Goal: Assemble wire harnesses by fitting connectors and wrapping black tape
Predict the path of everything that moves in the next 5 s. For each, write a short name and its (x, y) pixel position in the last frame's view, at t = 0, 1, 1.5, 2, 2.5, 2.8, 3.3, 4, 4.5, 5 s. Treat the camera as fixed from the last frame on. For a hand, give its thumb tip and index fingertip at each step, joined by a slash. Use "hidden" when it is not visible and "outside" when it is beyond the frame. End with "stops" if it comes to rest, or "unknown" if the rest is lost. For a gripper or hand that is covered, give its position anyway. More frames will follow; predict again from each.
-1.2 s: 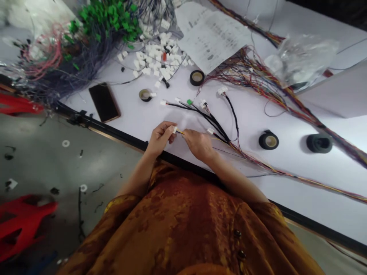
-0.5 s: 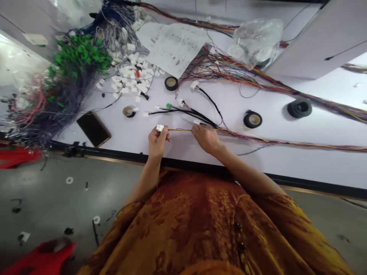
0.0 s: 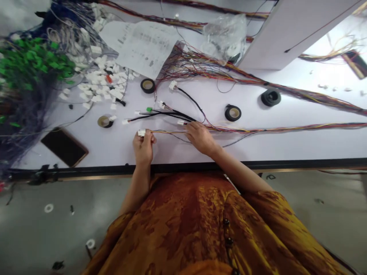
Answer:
multicolored wire harness with black taped branches and connectors: (211, 128) (202, 125) (203, 127) (202, 125) (205, 124) (208, 126) (212, 128) (215, 125) (222, 127) (223, 127)
black tape roll: (233, 113) (164, 130) (165, 126) (166, 121) (174, 138) (175, 122) (184, 121) (183, 125) (186, 124) (188, 119)
left hand: (151, 128)/(150, 135) (151, 124)/(151, 128) (154, 128)/(153, 130) (156, 127)/(155, 129) (160, 122)/(163, 125) (167, 131)/(170, 132) (165, 131)/(168, 131) (181, 133)/(182, 133) (173, 130)/(175, 131) (171, 127)/(173, 129)
right hand: (189, 129)/(188, 128) (158, 129)/(157, 125) unknown

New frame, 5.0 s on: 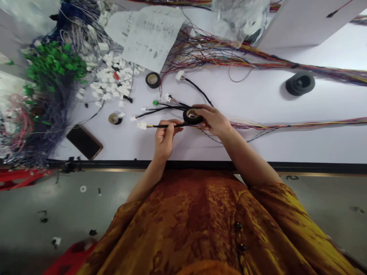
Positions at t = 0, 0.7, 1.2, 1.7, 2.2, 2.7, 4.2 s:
multicolored wire harness with black taped branches and connectors: (232, 125) (230, 122) (235, 128) (216, 124) (204, 125) (202, 132) (205, 132)
black tape roll: (193, 115) (199, 116) (206, 121) (198, 129) (189, 129) (187, 131) (190, 130)
left hand: (173, 125)/(176, 127) (190, 128)/(190, 129) (188, 121)/(188, 125) (185, 131)/(187, 135) (186, 129)/(189, 130) (183, 135)/(187, 133) (186, 134)/(188, 135)
right hand: (195, 111)/(193, 109) (201, 113)/(203, 108) (208, 124)/(209, 112) (208, 105)/(210, 101) (195, 127)/(196, 129) (196, 136)/(196, 138) (183, 113)/(188, 117)

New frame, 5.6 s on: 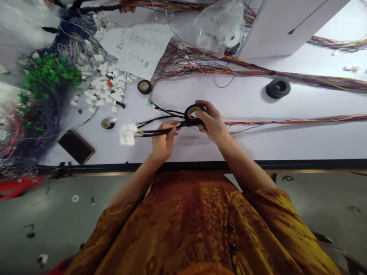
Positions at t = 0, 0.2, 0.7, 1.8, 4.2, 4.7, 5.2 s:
multicolored wire harness with black taped branches and connectors: (206, 125) (199, 125) (206, 129) (212, 126) hidden hidden (200, 126)
black tape roll: (194, 115) (185, 130) (204, 117) hidden hidden hidden (218, 118)
left hand: (176, 129)/(176, 129) (174, 117)/(173, 121) (187, 126)/(185, 123) (187, 125)/(187, 126) unknown
right hand: (192, 116)/(191, 107) (193, 144)/(187, 135) (203, 113)/(201, 107) unknown

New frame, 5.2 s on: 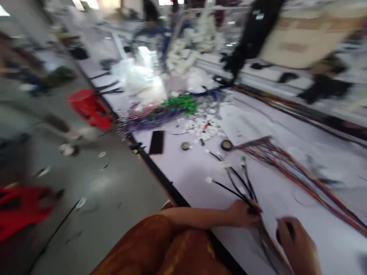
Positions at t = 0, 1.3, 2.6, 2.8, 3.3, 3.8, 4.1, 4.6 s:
multicolored wire harness with black taped branches and connectors: (259, 220) (270, 266) (252, 268) outside outside outside outside outside
black tape roll: (284, 231) (295, 230) stops
left hand: (262, 222)/(259, 218) (256, 236)/(254, 226) outside outside outside outside outside outside
right hand: (274, 216)/(279, 222) (266, 255)/(245, 245) (205, 230)/(202, 236) (198, 230)/(194, 235) outside unknown

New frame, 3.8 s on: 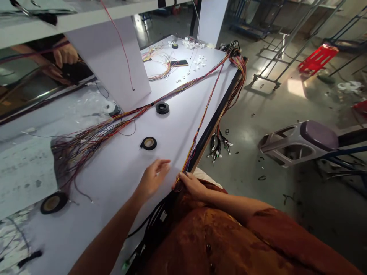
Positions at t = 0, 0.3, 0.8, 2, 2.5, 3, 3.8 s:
multicolored wire harness with black taped branches and connectors: (183, 173) (181, 171) (182, 170) (177, 166) (176, 172) (173, 175) (169, 175)
left hand: (172, 166)/(171, 162) (199, 142)/(197, 147) (193, 146)/(195, 150) (181, 172)/(180, 179) (176, 181)/(175, 186) (176, 180)/(175, 186) (167, 176)/(172, 182)

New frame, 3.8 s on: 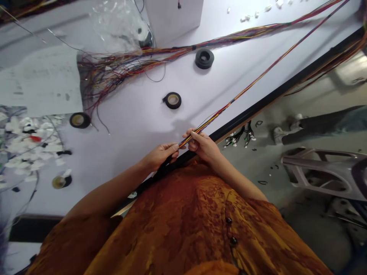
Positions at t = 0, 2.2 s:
multicolored wire harness with black taped branches and connectors: (183, 144) (200, 128)
black tape roll: (173, 100) (179, 134)
left hand: (181, 144)/(183, 151) (193, 137)/(193, 145)
right hand: (190, 131)/(188, 133) (175, 153)/(181, 148)

